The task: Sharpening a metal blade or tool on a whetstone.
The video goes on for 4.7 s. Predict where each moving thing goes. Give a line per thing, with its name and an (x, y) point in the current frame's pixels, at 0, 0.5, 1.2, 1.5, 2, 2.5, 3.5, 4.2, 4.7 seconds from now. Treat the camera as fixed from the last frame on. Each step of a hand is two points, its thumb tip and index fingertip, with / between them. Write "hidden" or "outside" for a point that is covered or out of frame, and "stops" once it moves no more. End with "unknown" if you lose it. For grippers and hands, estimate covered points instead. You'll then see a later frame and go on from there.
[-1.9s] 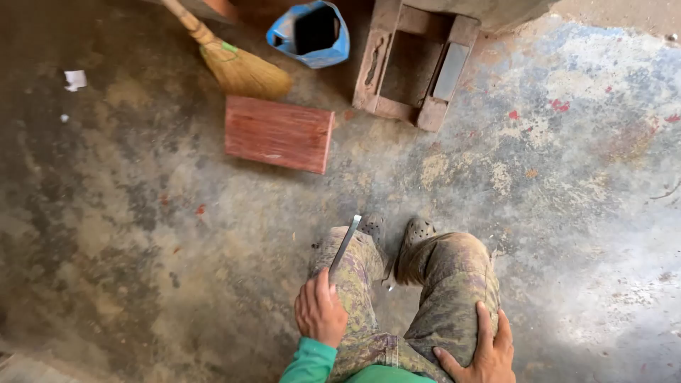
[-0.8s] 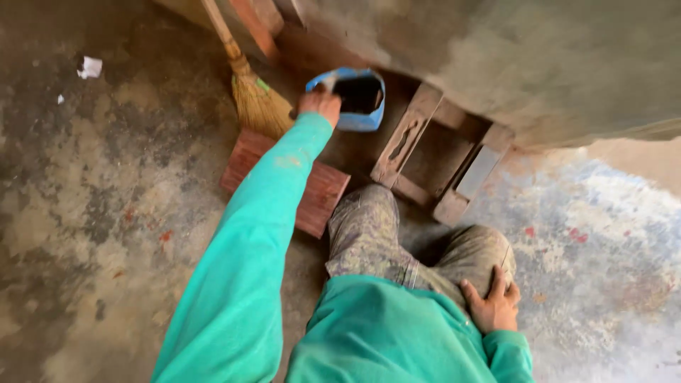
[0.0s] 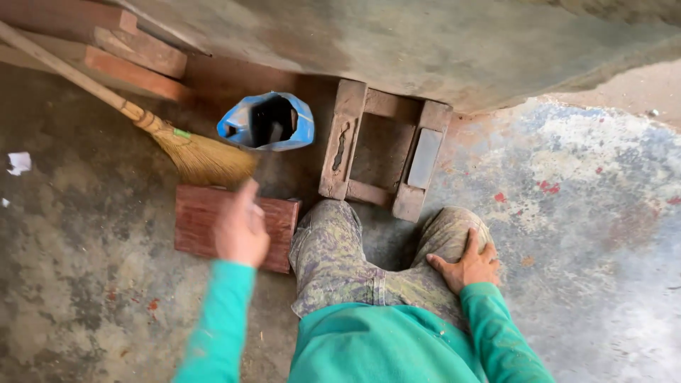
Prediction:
metal chisel with dark handle: (259, 179) (402, 233) (409, 219) (408, 224) (411, 207) (410, 207) (408, 208) (404, 224) (401, 218)
left hand: (254, 215)/(252, 183) (396, 230)/(403, 230) (400, 250)/(403, 233) (399, 249)/(399, 234) (406, 224)/(406, 212) (406, 225)/(405, 213) (404, 228)/(402, 215) (401, 245)/(401, 229) (401, 236)/(400, 223)
right hand: (427, 255)/(473, 229) (408, 249)/(412, 217) (404, 251)/(407, 217) (405, 253)/(403, 217) (414, 223)/(412, 190) (417, 228)/(410, 195) (413, 228)/(407, 196) (405, 246)/(402, 214) (411, 236)/(400, 204)

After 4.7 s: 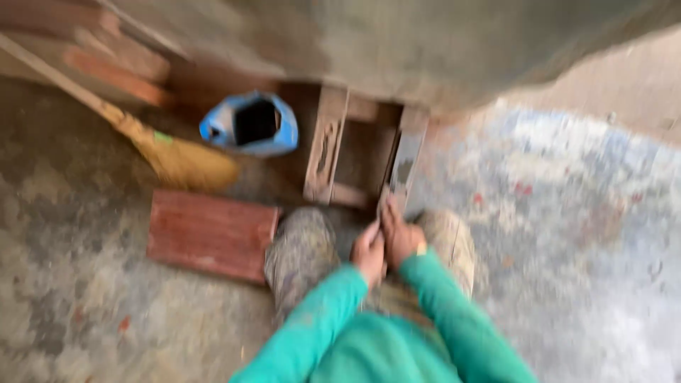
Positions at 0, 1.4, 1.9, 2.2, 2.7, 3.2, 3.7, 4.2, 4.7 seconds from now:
metal chisel with dark handle: (383, 218) (381, 208) (382, 225) (385, 219) (387, 233) (394, 208) (391, 211) (390, 228) (389, 208)
left hand: (382, 235)/(381, 223) (379, 220)/(380, 208) (384, 242)/(383, 229) (383, 235)/(384, 223) (383, 249)/(384, 236) (391, 219)/(389, 209) (390, 223)/(389, 213) (388, 243)/(388, 230) (385, 219)/(385, 210)
right hand: (394, 237)/(382, 205) (384, 222)/(384, 191) (392, 243)/(385, 210) (395, 238)/(388, 207) (390, 252)/(387, 222) (409, 218)/(396, 190) (401, 225)/(393, 195) (391, 246)/(388, 214) (398, 224)/(391, 194)

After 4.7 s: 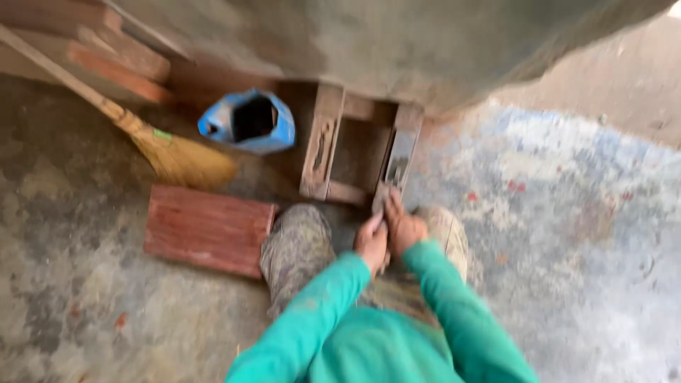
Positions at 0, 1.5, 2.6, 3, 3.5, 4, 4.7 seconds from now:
left hand: (382, 222)/(382, 214) (377, 222)/(376, 212) (383, 217)/(383, 207) (384, 224)/(385, 214) (387, 218)/(388, 209) (388, 234)/(389, 222) (390, 208)/(391, 198)
right hand: (394, 228)/(387, 198) (393, 225)/(381, 193) (391, 222)/(386, 189) (396, 226)/(389, 193) (398, 225)/(393, 192) (390, 238)/(391, 206) (396, 214)/(391, 181)

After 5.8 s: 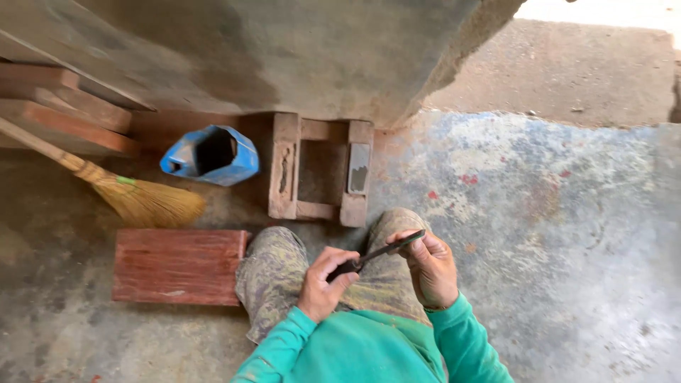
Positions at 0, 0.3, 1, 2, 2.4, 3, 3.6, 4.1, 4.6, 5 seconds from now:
metal chisel with dark handle: (375, 254) (384, 264) (382, 267) (380, 266) (376, 273) (369, 284) (351, 225) (347, 219) (347, 218) (350, 207)
left hand: (357, 277)/(356, 258) (354, 274)/(352, 256) (361, 276)/(364, 258) (353, 279)/(367, 276) (356, 276)/(371, 283) (352, 275)/(369, 280) (345, 255)/(345, 231) (346, 238)/(346, 221) (347, 236)/(347, 223) (348, 224)/(348, 213)
right hand: (416, 242)/(401, 237) (438, 266)/(410, 254) (435, 262)/(410, 257) (412, 251)/(402, 250) (400, 264)/(391, 259) (387, 295)/(383, 281) (351, 221)/(348, 230) (347, 219)/(345, 228) (347, 220)/(345, 232) (349, 212)/(350, 224)

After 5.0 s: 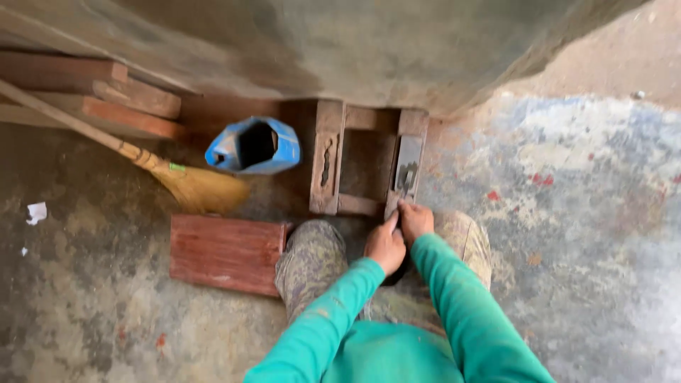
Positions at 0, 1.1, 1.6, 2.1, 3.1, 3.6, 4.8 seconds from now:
metal chisel with dark handle: (401, 207) (401, 224) (405, 211) (402, 212) (405, 202) (397, 221) (397, 220)

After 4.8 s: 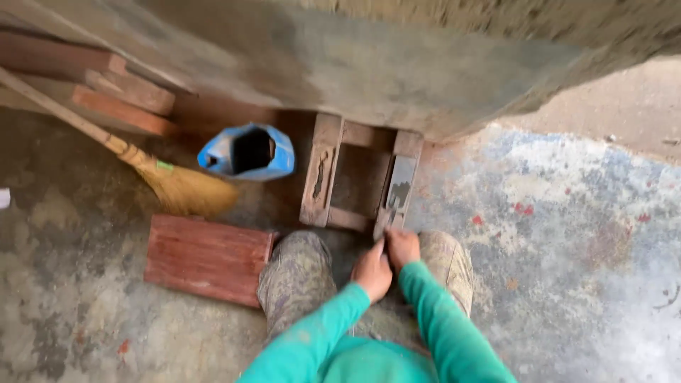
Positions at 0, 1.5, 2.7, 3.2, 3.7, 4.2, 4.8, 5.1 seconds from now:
metal chisel with dark handle: (385, 234) (382, 224) (385, 233) (383, 233) (383, 214) (384, 233) stops
left hand: (382, 258)/(384, 240) (372, 258)/(373, 237) (377, 259)/(372, 267) (374, 263)/(368, 268) (376, 241)/(370, 249) (376, 265)/(370, 267) stops
right hand: (385, 229)/(385, 241) (401, 241)/(396, 208) (399, 241)/(401, 205) (403, 243)/(400, 206) (401, 226)/(401, 186) (403, 241)/(399, 204) (398, 243)/(396, 206) (401, 247)/(398, 209)

